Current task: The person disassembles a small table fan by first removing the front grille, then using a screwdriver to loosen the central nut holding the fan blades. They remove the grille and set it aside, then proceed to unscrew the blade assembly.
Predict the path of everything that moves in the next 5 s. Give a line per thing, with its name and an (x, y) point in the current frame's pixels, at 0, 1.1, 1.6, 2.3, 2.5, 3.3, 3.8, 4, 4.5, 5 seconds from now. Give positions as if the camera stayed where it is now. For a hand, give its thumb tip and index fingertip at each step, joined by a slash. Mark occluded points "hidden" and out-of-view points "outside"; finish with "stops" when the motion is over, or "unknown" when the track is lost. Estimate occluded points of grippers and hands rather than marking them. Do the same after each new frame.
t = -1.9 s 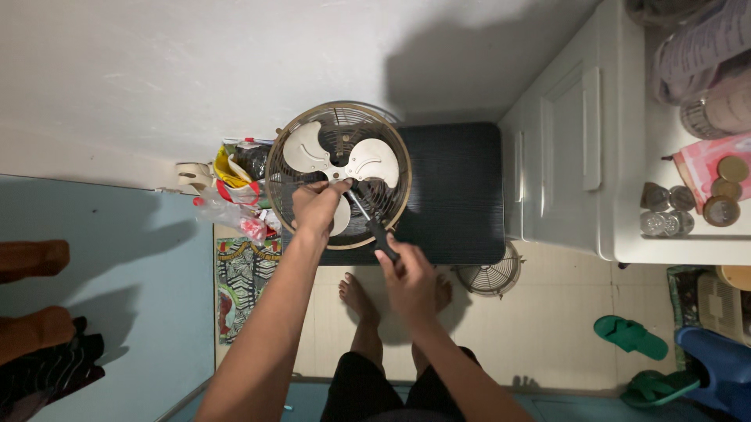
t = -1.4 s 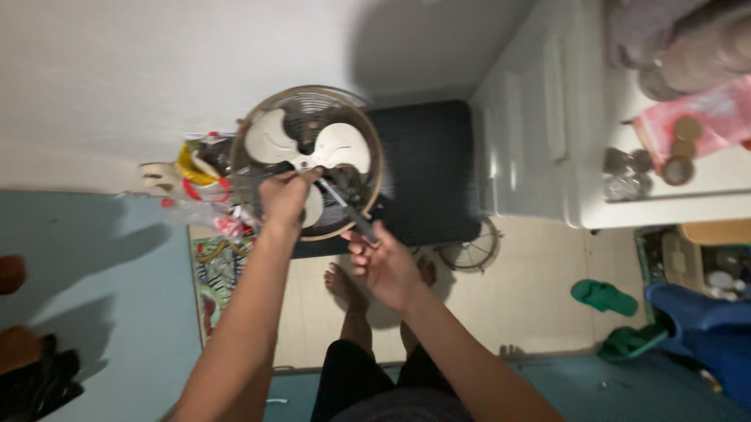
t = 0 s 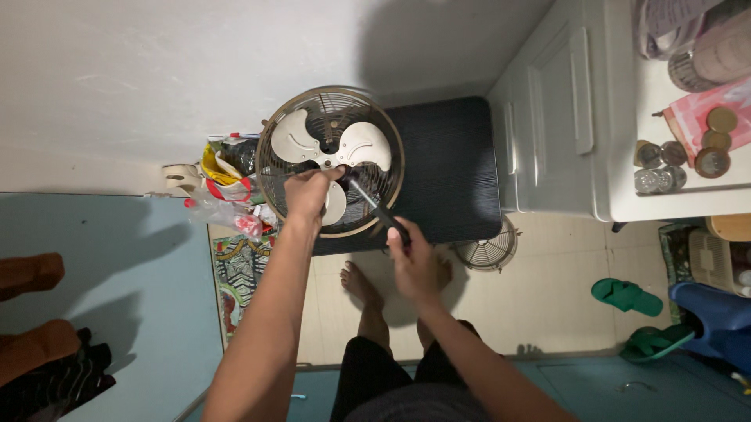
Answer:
left hand: (339, 170)/(336, 174) (321, 178)/(328, 175) (326, 176)/(334, 173) (341, 170)/(337, 173) stops
right hand: (390, 232)/(387, 224) (383, 225)/(382, 216) (383, 225)/(386, 210) (403, 210)/(393, 231) (391, 220)/(394, 218) (399, 208)/(400, 210) (389, 225)/(401, 214) (411, 204)/(404, 218) (398, 212)/(407, 211) (406, 209)/(397, 216)

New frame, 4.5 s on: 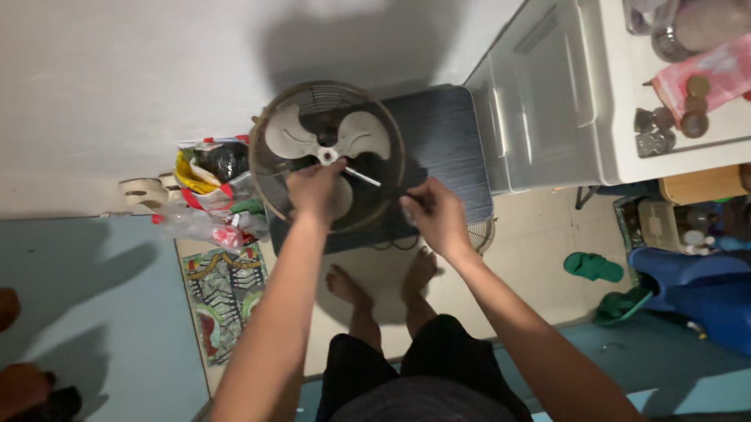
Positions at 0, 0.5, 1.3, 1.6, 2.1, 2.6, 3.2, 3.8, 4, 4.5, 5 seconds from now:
black-handled screwdriver: (385, 186) (380, 193) (379, 198) (387, 200) (397, 190) (404, 190) (409, 162) (351, 123) (345, 118) (363, 117) (547, 100)
left hand: (340, 163)/(324, 167) (344, 161)/(334, 166) (344, 163)/(332, 166) (346, 161)/(330, 163) (342, 161)/(332, 164) (345, 166)/(334, 166) (344, 171)/(341, 165) (350, 167)/(337, 167) (352, 165)/(341, 170) (351, 168)/(334, 167) (344, 169)/(326, 154)
right hand: (404, 200)/(412, 198) (411, 196)/(401, 204) (406, 203)/(394, 207) (411, 206)/(399, 209) (415, 206)/(408, 198) (423, 204)/(416, 198) (375, 169)/(403, 181) (346, 157)/(363, 149) (348, 160)/(356, 142) (360, 151)/(376, 154) (531, 133)/(546, 139)

